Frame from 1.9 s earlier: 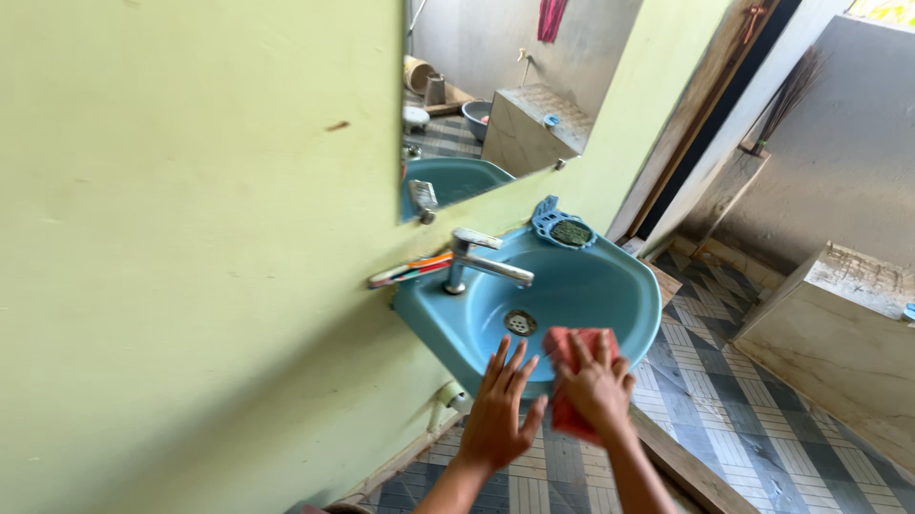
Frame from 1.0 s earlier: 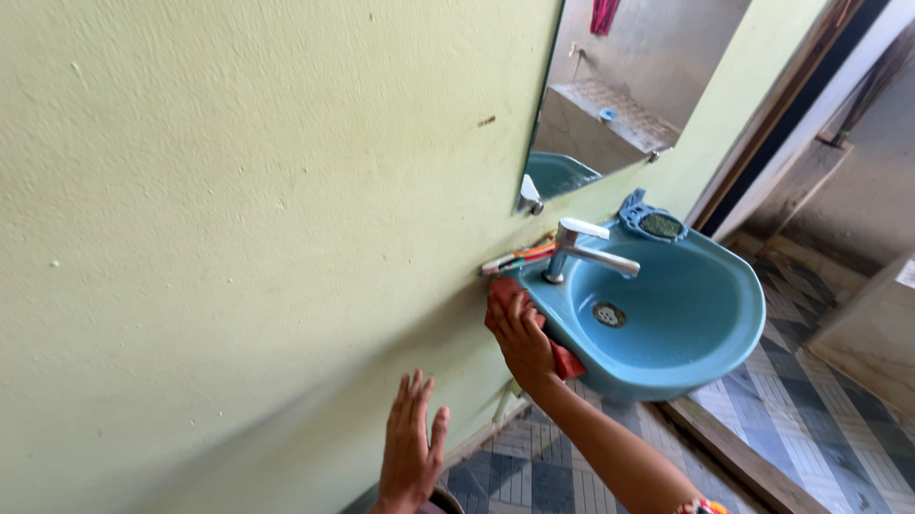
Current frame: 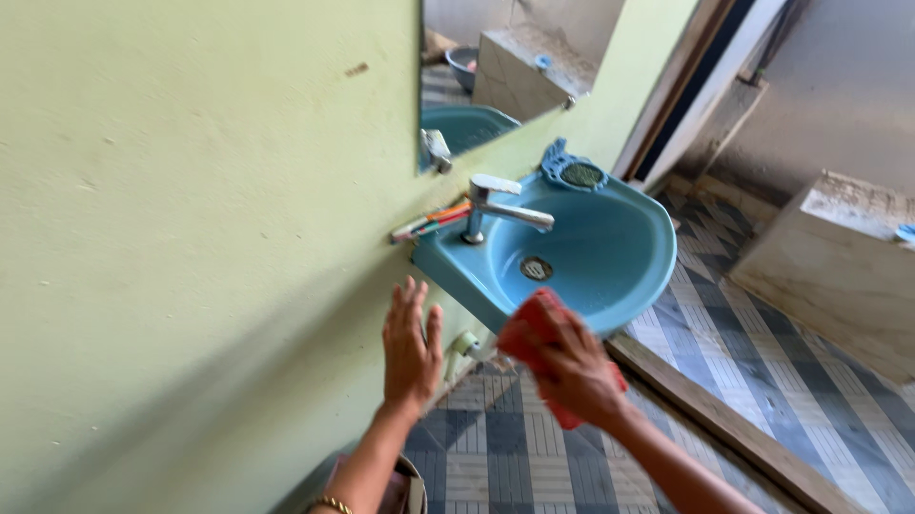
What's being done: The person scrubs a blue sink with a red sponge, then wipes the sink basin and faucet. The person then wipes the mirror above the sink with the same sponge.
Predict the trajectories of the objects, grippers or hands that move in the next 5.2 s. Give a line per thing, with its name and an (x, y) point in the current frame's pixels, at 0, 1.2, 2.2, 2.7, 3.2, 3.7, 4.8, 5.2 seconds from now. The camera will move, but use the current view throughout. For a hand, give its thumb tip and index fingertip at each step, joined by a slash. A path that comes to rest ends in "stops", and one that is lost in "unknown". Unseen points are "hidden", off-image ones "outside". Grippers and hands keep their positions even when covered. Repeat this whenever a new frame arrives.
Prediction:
red sponge cloth: (559, 358) (608, 344) (607, 342) (683, 260) (641, 314) (664, 258) (653, 301) (679, 222)
left hand: (437, 309)/(421, 283) (444, 253)/(413, 251) (438, 250)/(411, 248) (441, 246)/(414, 243) (439, 244)/(411, 241) (443, 248)/(415, 245) (449, 244)/(418, 242) (449, 242)/(422, 237)
right hand: (543, 371)/(518, 336) (642, 318)/(637, 314) (631, 309)/(616, 288) (703, 247)/(683, 220) (650, 286)/(664, 281) (635, 241)/(647, 220) (658, 278)/(672, 266) (648, 202)/(668, 179)

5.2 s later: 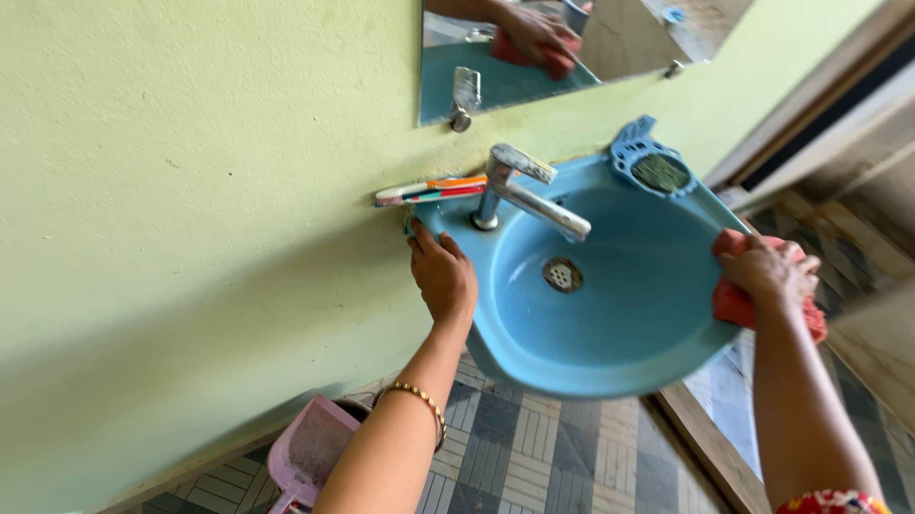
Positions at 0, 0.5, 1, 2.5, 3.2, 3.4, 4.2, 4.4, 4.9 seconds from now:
red sponge cloth: (765, 286) (734, 317) (708, 339) (609, 386) (758, 320) (743, 337) (741, 294) (727, 356) (723, 366)
left hand: (444, 235)/(414, 219) (440, 232)/(410, 217) (443, 236)/(411, 222) (417, 244)/(388, 229) (422, 243)/(399, 230) (423, 246)/(401, 230) (422, 249)/(400, 234) (422, 252)/(401, 237) (421, 264)/(398, 247)
right hand: (730, 247)/(770, 223) (709, 279)/(759, 260) (683, 304)/(705, 293) (571, 358)/(574, 333) (719, 306)/(737, 277) (706, 313)/(723, 285) (739, 259)/(746, 254) (713, 321)/(745, 305) (683, 336)/(709, 309)

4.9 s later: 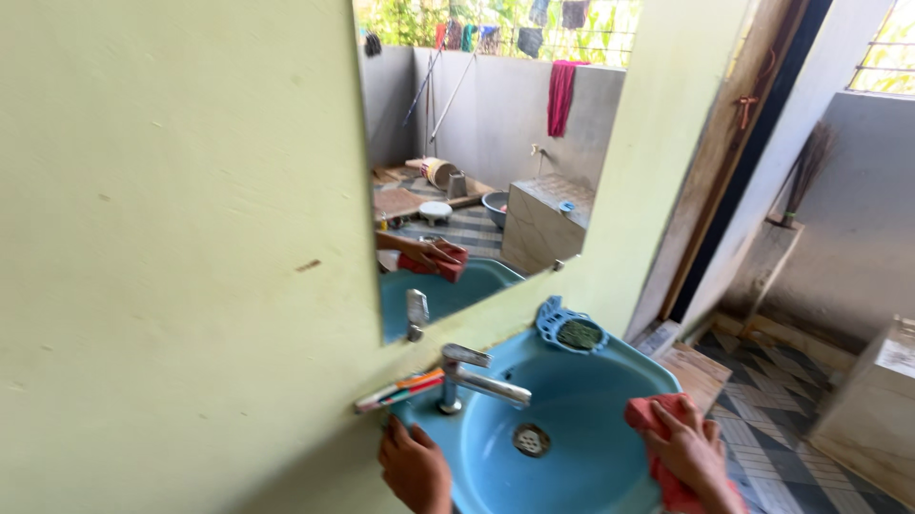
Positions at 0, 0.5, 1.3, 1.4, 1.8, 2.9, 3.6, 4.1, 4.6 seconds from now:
red sponge cloth: (681, 453) (600, 354) (430, 145) (456, 157) outside outside outside outside outside
right hand: (641, 435)/(652, 406) (600, 356)/(609, 326) (478, 115)/(533, 59) (498, 104)/(556, 49) (509, 23)/outside outside outside outside outside

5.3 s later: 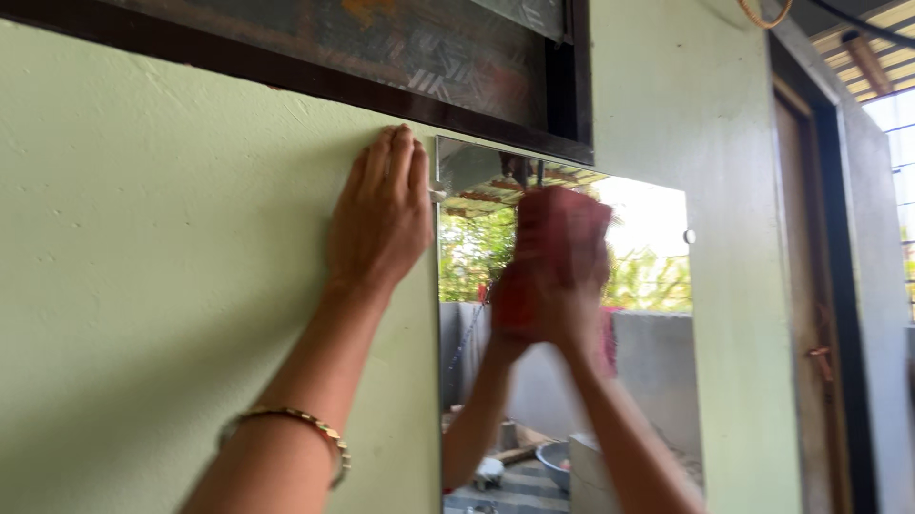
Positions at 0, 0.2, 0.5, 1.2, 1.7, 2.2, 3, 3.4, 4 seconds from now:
red sponge cloth: (559, 263) (525, 316) (668, 415) (498, 461) (550, 491) (614, 511) outside outside (625, 457)
left hand: (412, 172)/(409, 141) (413, 173)/(412, 141) (411, 172)/(409, 138) (391, 189)/(392, 153) (424, 262)/(416, 219) (417, 261)/(414, 223) (413, 273)/(418, 264) unknown
right hand: (519, 284)/(559, 240) (508, 325)/(542, 274) (652, 381)/(704, 367) (493, 491)/(502, 435) outside/(561, 468) (595, 502)/(635, 462) outside/(663, 504) outside (620, 452)/(658, 442)

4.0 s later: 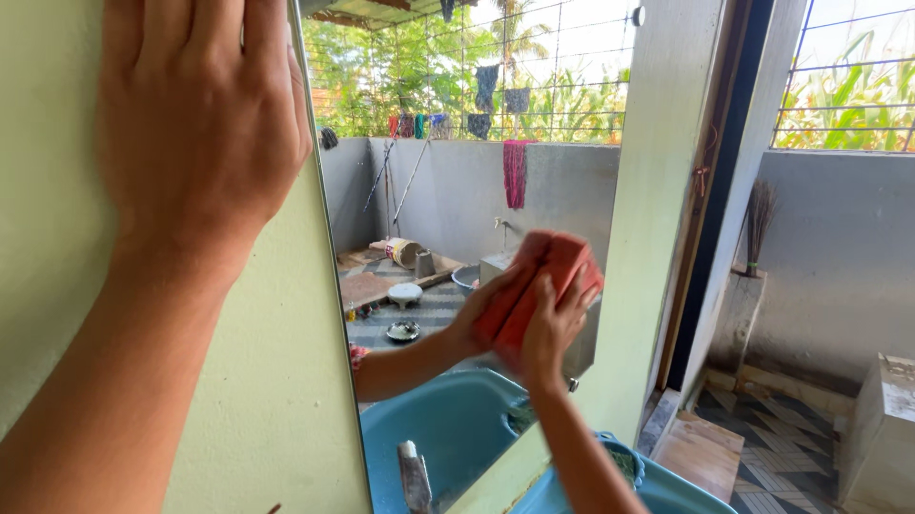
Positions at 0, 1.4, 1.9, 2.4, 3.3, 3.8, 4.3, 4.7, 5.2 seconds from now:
red sponge cloth: (550, 296) (556, 181) (471, 281) (442, 159) outside outside (585, 25) (428, 66) (653, 33)
left hand: (236, 74)/(243, 35) (264, 35)/outside (289, 70)/outside (302, 98)/outside (316, 115)/(292, 20) (304, 109)/(284, 10) (294, 101)/outside (280, 85)/outside (276, 69)/outside
right hand: (546, 292)/(583, 279) (529, 216)/(556, 156) (467, 315)/(440, 295) (431, 224)/(426, 145) outside outside outside (406, 99)/outside outside

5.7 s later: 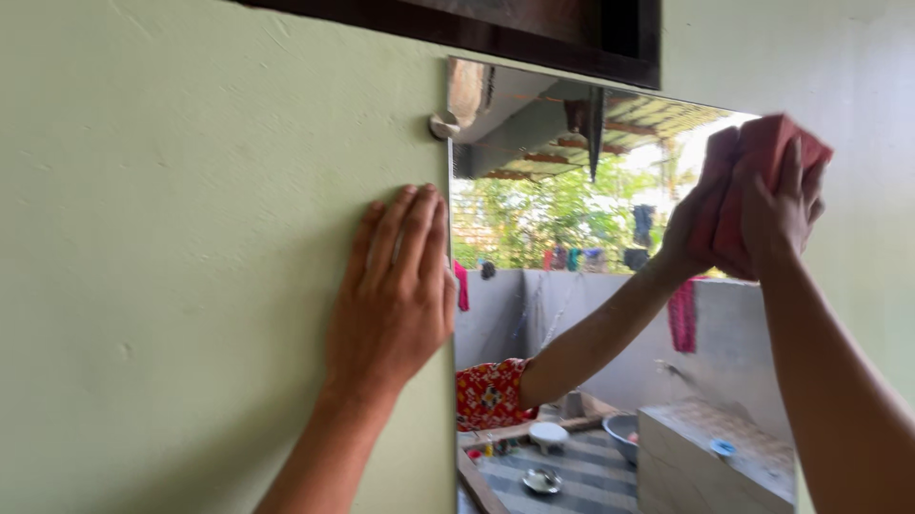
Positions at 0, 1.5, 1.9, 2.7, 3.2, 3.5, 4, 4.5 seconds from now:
red sponge cloth: (769, 193) (534, 395) (633, 359) (632, 362) outside (703, 358) outside (602, 334)
left hand: (445, 257)/(435, 195) (448, 266)/(435, 215) (441, 260)/(440, 224) (432, 259)/(428, 218) (430, 257)/(427, 221) (430, 263)/(425, 227) stops
right hand: (732, 172)/(788, 134) (505, 417)/(540, 361) (600, 362)/(637, 306) (615, 392)/(633, 340) outside (686, 355)/(731, 311) outside/(615, 507) (590, 364)/(599, 318)

